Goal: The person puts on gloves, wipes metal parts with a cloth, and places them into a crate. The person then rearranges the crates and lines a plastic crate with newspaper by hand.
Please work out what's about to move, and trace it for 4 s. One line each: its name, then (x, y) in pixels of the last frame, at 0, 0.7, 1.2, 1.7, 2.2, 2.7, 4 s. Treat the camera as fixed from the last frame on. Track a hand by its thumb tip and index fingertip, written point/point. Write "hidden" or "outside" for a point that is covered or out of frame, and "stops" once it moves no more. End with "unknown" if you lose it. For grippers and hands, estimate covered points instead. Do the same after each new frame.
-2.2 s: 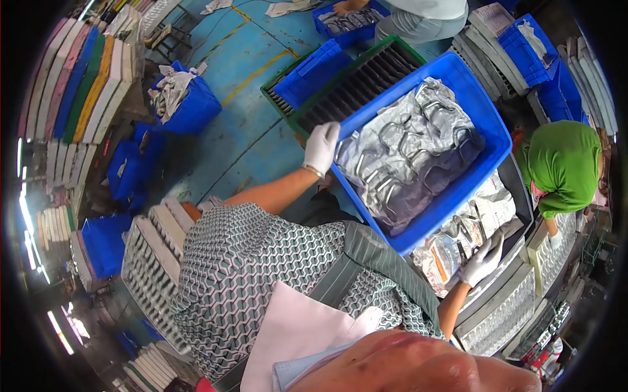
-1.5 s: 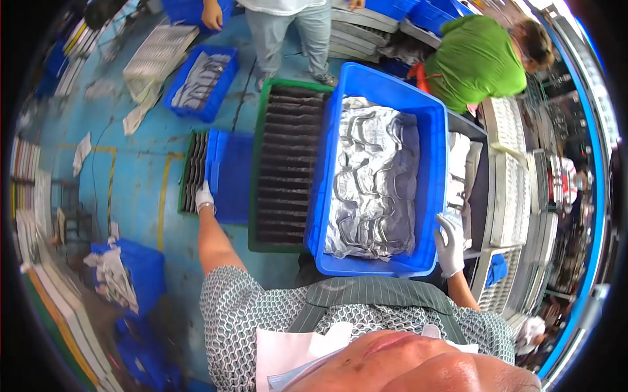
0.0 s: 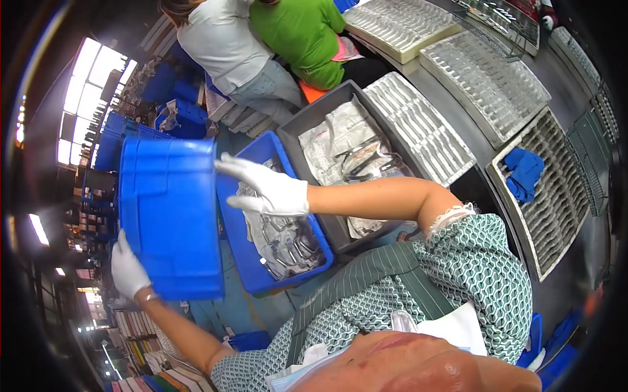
blue crate with newspaper lining: (171, 218) (290, 161) (271, 165) (299, 138) (445, 113) (425, 110) (426, 118)
left hand: (121, 235)/(122, 238) (306, 197)/(293, 193) (228, 213)/(234, 208) (252, 185)/(248, 172) (406, 130)/(396, 119) (387, 129)/(381, 123) (386, 181)/(379, 180)
right hand: (235, 204)/(223, 164) (334, 158)/(353, 140) (307, 155)/(349, 129) (377, 145)/(403, 112) (523, 157)/(526, 147) (480, 145)/(494, 129) (482, 162)/(477, 176)

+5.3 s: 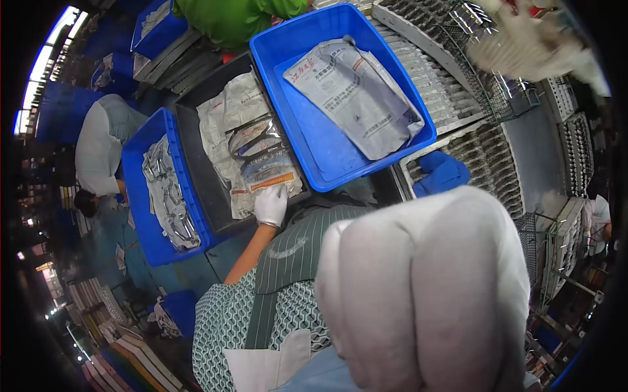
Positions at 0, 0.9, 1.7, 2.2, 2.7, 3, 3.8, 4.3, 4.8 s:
printed newspaper sheet: (355, 96) (355, 96) (355, 96) (355, 92) (374, 99) (373, 93) (355, 88) (333, 100) (348, 112)
crumpled stained rag: (535, 44) hidden (378, 158) (376, 74) (303, 96) hidden hidden (413, 93) (413, 93)
left hand: (284, 188)/(282, 188) (284, 188)/(282, 189) (288, 190)/(287, 190) (283, 189)/(283, 186) (322, 134)/(306, 106) (354, 117)/(343, 96) (378, 145)/(367, 133) (366, 141)/(353, 138) (360, 160)/(351, 156)
right hand: (434, 343)/(399, 336) (406, 379)/(336, 373) (374, 94)/(376, 61) (376, 97)/(370, 89) (366, 109)/(358, 100) (372, 120)/(358, 113) (346, 96)/(368, 71) (354, 63)/(341, 62) (370, 85)/(376, 82)

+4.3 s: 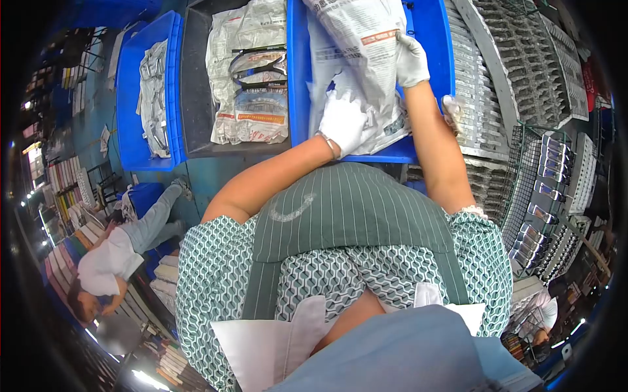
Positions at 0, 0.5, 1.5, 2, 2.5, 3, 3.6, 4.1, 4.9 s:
printed newspaper sheet: (358, 67) (372, 80) (370, 77) (378, 76) (379, 79) (369, 63) (369, 73) (369, 68) (377, 62)
left hand: (372, 128)/(360, 117) (360, 136)/(353, 126) (366, 121)/(357, 114) (365, 118)/(356, 111) (363, 118)/(358, 116) (359, 126)/(361, 123) (368, 117)/(359, 113) (366, 117)/(356, 107) (369, 110)/(357, 105)
right hand: (404, 38)/(389, 29) (410, 64)/(419, 64) (351, 69)/(359, 36) (339, 47)/(362, 32) (348, 45)/(369, 42) (327, 38)/(330, 35) (326, 50)/(324, 38) (473, 51)/(468, 46) (458, 28)/(457, 35)

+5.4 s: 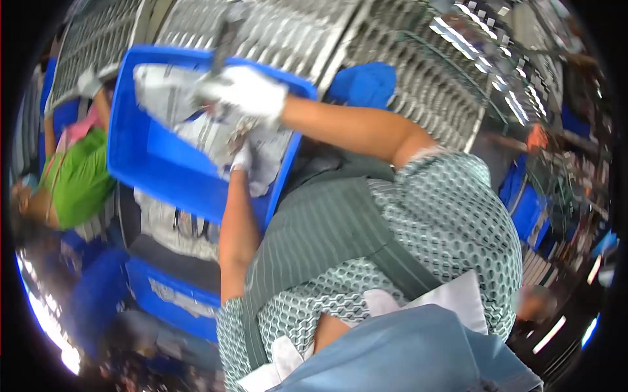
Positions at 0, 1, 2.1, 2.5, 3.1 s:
printed newspaper sheet: (216, 122) (234, 121) (236, 117) (217, 121) (222, 111)
left hand: (245, 135)/(246, 137) (229, 133)/(246, 136) (263, 165)/(260, 159) (210, 154)/(216, 156) (188, 103)/(197, 92)
right hand: (202, 94)/(207, 100) (237, 141)/(239, 136) (242, 128)/(233, 122) (221, 109)/(223, 100) (210, 101)/(201, 74)

